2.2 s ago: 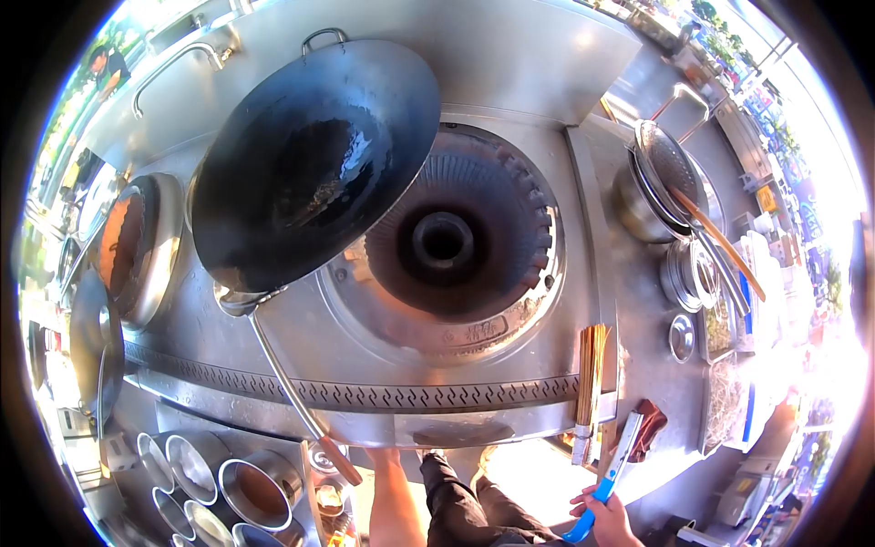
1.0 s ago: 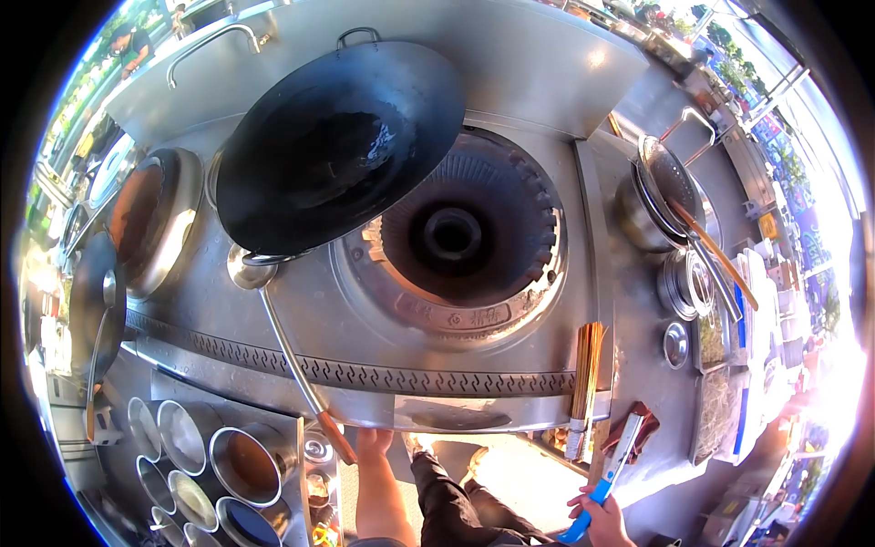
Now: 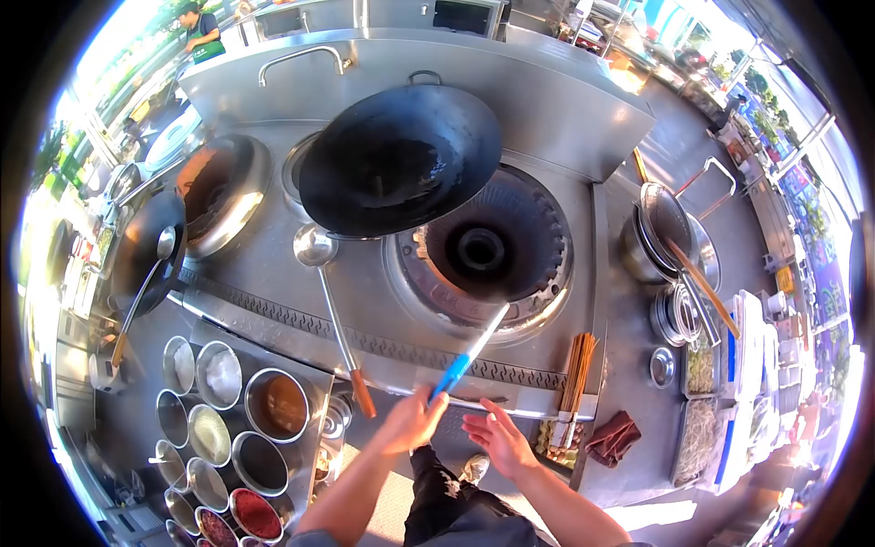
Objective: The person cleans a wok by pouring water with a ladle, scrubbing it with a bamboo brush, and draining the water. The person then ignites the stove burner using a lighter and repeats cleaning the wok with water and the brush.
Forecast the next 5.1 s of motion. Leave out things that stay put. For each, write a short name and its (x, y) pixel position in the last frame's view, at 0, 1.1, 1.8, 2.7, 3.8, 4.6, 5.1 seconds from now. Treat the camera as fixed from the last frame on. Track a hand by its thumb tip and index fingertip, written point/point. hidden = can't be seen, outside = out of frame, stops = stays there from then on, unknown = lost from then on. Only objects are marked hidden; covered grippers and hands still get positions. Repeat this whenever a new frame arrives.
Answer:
blue long-nosed gas lighter: (465, 358) (434, 295) (470, 261) (467, 257) (465, 252) (468, 260) (471, 267)
left hand: (443, 398)/(437, 400) (431, 320)/(416, 317) (458, 274)/(457, 276) (453, 269)/(450, 270) (453, 265)/(446, 266) (462, 255)/(459, 258) (458, 297)/(444, 297)
right hand: (492, 415)/(481, 404) (548, 475)/(536, 472) (561, 514)/(560, 505) (578, 488)/(565, 489) (576, 483)/(565, 479) (572, 492)/(562, 489) (563, 471)/(552, 468)

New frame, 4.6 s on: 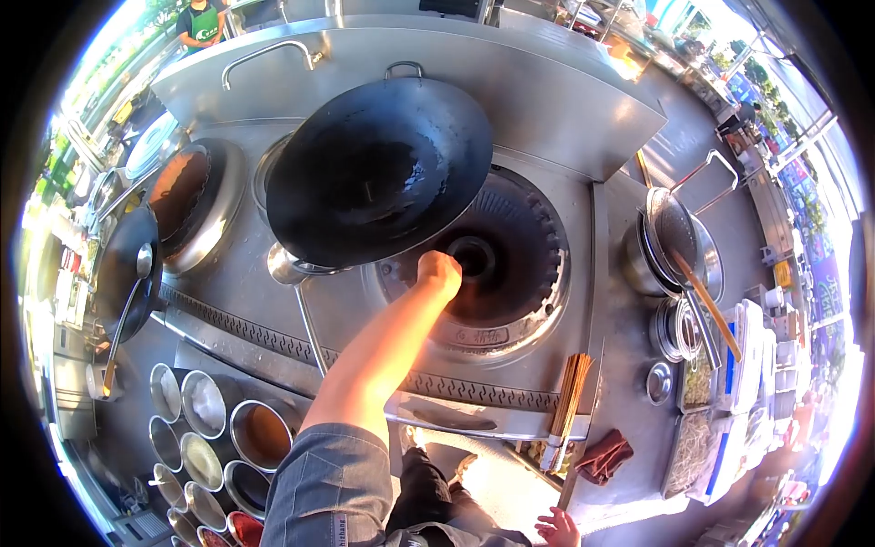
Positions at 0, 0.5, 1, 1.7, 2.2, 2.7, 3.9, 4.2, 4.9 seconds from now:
large black wok with two loop handles: (379, 171) (379, 171) (379, 171) (379, 171) (379, 171) (379, 171) (372, 177) (419, 249) (489, 248)
blue long-nosed gas lighter: (451, 289) (453, 304) (547, 471) (554, 463) (548, 460) (540, 464) (598, 519) (601, 514) (603, 528)
left hand: (447, 274)/(444, 276) (438, 339)/(422, 337) (383, 429)/(382, 425) (364, 393)/(368, 391) (360, 391)/(364, 389) (358, 396)/(362, 394) (440, 241)/(409, 253) (512, 362)/(481, 368) (488, 378)/(477, 376)
right hand: (560, 512)/(551, 507) (551, 498)/(540, 492) (531, 475)/(527, 473) (539, 464)/(535, 464) (531, 465)/(524, 469) (523, 467)/(520, 469) (587, 518)/(584, 515) (592, 512)/(589, 510) (596, 523)/(592, 521)

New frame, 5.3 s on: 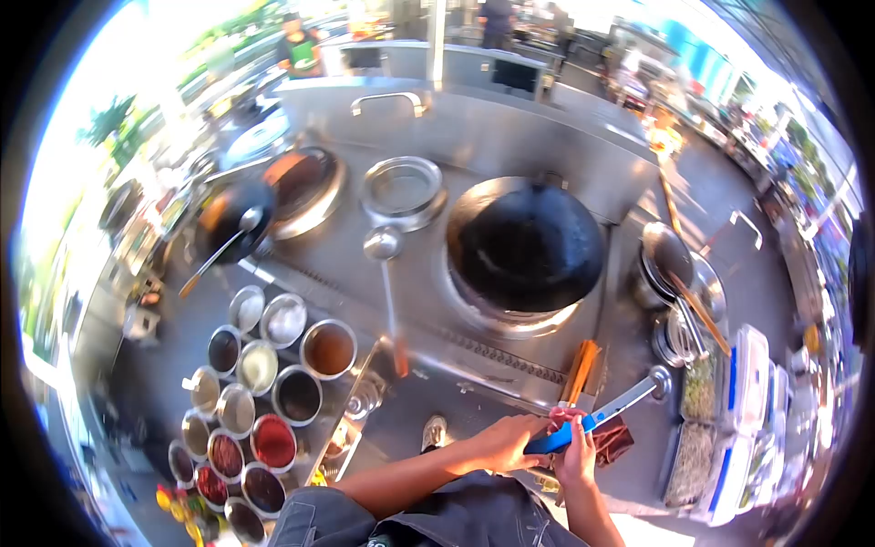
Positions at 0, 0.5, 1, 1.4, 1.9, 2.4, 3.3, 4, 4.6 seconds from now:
blue long-nosed gas lighter: (591, 420) (205, 540) outside outside hidden hidden hidden hidden hidden
long steel ladle with wooden grip: (390, 301) (390, 301) (390, 301) (390, 301) (390, 301) (390, 301) (328, 202) (369, 211) (387, 188)
left hand: (543, 449)/(548, 419) outside outside outside (321, 521)/(322, 529) (393, 398)/(396, 400) (342, 225)/(336, 223) (371, 236)/(363, 225) (401, 201)/(397, 201)
right hand: (577, 421)/(567, 416) (457, 485)/(446, 482) (477, 494)/(478, 500) (483, 509)/(488, 506) (530, 451)/(551, 445) (560, 410)/(573, 405) (563, 410)/(576, 411) (582, 411)/(594, 416) (587, 418)/(596, 424)

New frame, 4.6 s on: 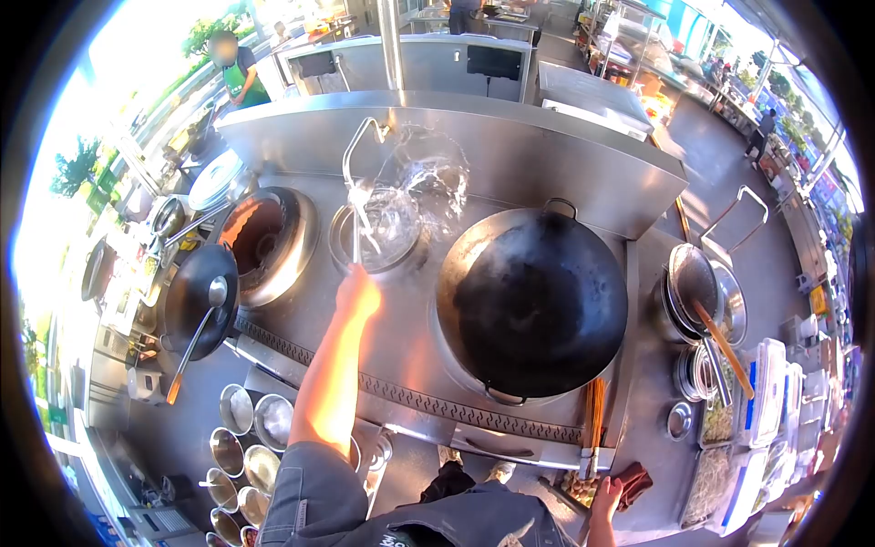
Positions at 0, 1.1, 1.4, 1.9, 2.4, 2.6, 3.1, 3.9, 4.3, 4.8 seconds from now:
long steel ladle with wooden grip: (357, 246) (372, 222) (362, 269) (393, 227) (371, 282) (375, 290) (432, 394) (373, 275) (406, 322) (406, 346)
bamboo wok brush: (593, 427) (593, 424) (595, 423) (594, 422) (604, 431) (626, 419) (602, 362) (600, 389) (573, 359) (557, 325)
left hand: (375, 282)/(370, 279) (366, 263)/(362, 264) (360, 305)/(358, 303) (388, 277)/(382, 269) (363, 317)/(366, 317) (361, 343)/(367, 343) (408, 486)/(401, 456) (364, 307)/(367, 307) (377, 395)/(385, 386) (400, 458)/(387, 430)
right hand: (606, 478)/(615, 478) (591, 466)/(611, 462) (580, 469)/(607, 461) (576, 465)/(601, 457) (595, 467)/(586, 463) (615, 462)/(610, 454) (612, 407)/(611, 398) (603, 435)/(604, 425) (582, 402)/(589, 387) (566, 350)/(569, 328)

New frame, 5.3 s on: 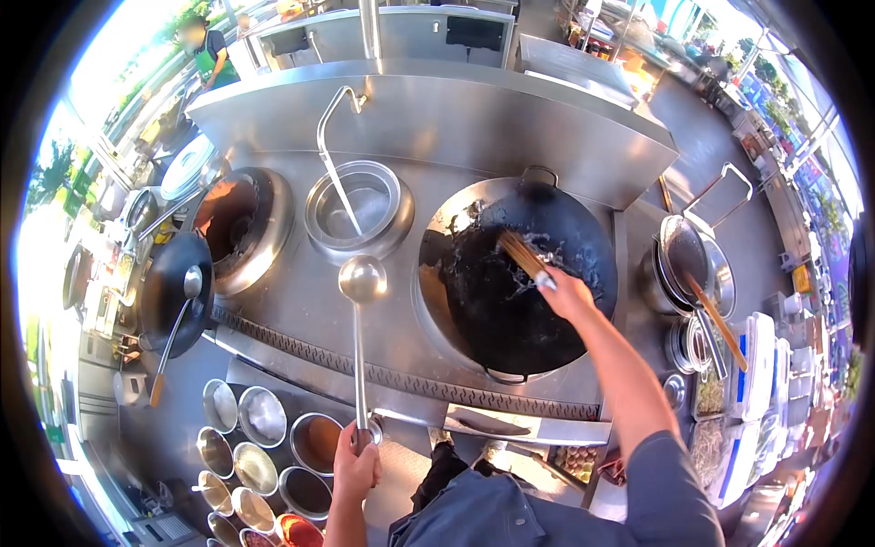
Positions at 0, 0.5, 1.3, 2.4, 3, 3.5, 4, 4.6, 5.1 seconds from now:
large black wok with two loop handles: (518, 275) (518, 275) (518, 275) (518, 275) (517, 275) (516, 306) (517, 354) (533, 355) (562, 349)
long steel ladle with wooden grip: (360, 356) (364, 350) (382, 355) (379, 365) stops
bamboo wok brush: (526, 260) (485, 315) (481, 309) (566, 268) (579, 352) (618, 402) (586, 438) (570, 444) (567, 445)
left hand: (373, 448)/(360, 425) (378, 444)/(364, 421) (389, 431)/(385, 419) (461, 416)/(464, 407) (496, 375)/(508, 380) (503, 410)/(515, 418) (512, 478)/(521, 480) (546, 494)/(545, 495) (587, 495)/(583, 497)
right hand: (540, 293)/(546, 273) (513, 341)/(516, 320) (518, 339)/(518, 313) (579, 298)/(578, 285) (587, 410)/(601, 386) (629, 439)/(626, 427) (606, 466)/(593, 463) (591, 467)/(572, 471) (588, 466)/(570, 472)

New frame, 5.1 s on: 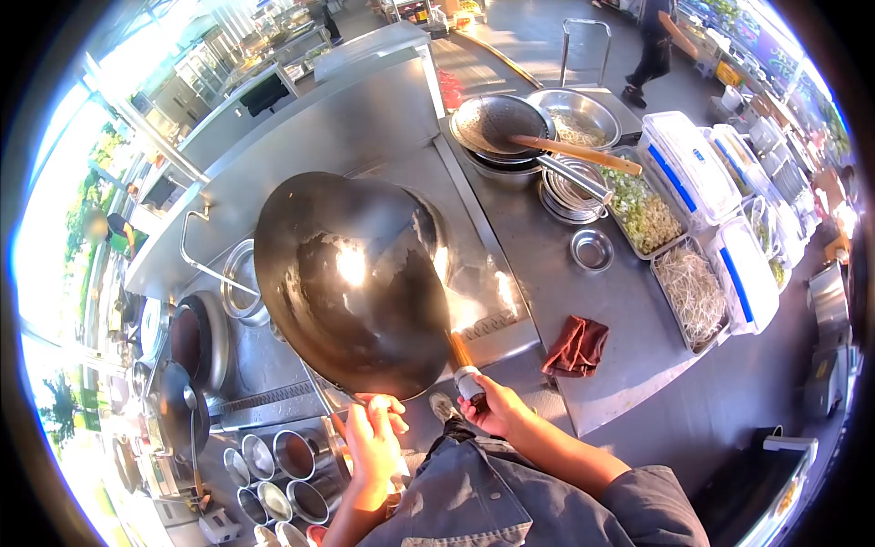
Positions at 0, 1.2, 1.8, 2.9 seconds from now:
large black wok with two loop handles: (351, 286) (353, 261) (351, 252) (351, 252)
long steel ladle with wooden grip: (320, 397) (320, 397) (314, 373) (254, 322)
bamboo wok brush: (462, 364) (495, 320) (489, 289) (493, 297)
left hand: (380, 400)/(386, 404) (335, 336)/(343, 337) (343, 413)/(329, 408) (236, 347)/(239, 344)
right hand: (476, 375)/(462, 388) (512, 339)/(497, 346) (489, 337)/(500, 306) (524, 359)/(543, 338)

